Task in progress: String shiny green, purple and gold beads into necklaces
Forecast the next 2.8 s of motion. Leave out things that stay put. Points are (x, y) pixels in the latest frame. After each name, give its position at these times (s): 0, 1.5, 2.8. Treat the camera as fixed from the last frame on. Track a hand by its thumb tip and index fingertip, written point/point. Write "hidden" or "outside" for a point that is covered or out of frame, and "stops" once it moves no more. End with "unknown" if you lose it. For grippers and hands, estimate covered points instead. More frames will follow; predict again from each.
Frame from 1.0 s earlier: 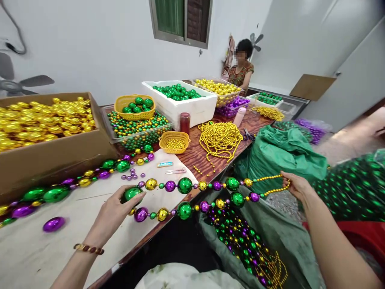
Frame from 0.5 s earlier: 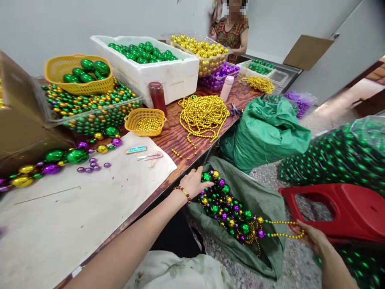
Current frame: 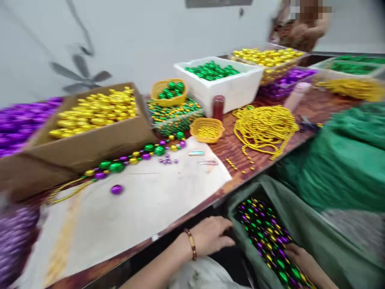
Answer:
short piece of gold bead strand: (232, 165) hidden (210, 145)
left hand: (235, 244)/(236, 228) (148, 172)/(149, 173) (164, 180)/(168, 178)

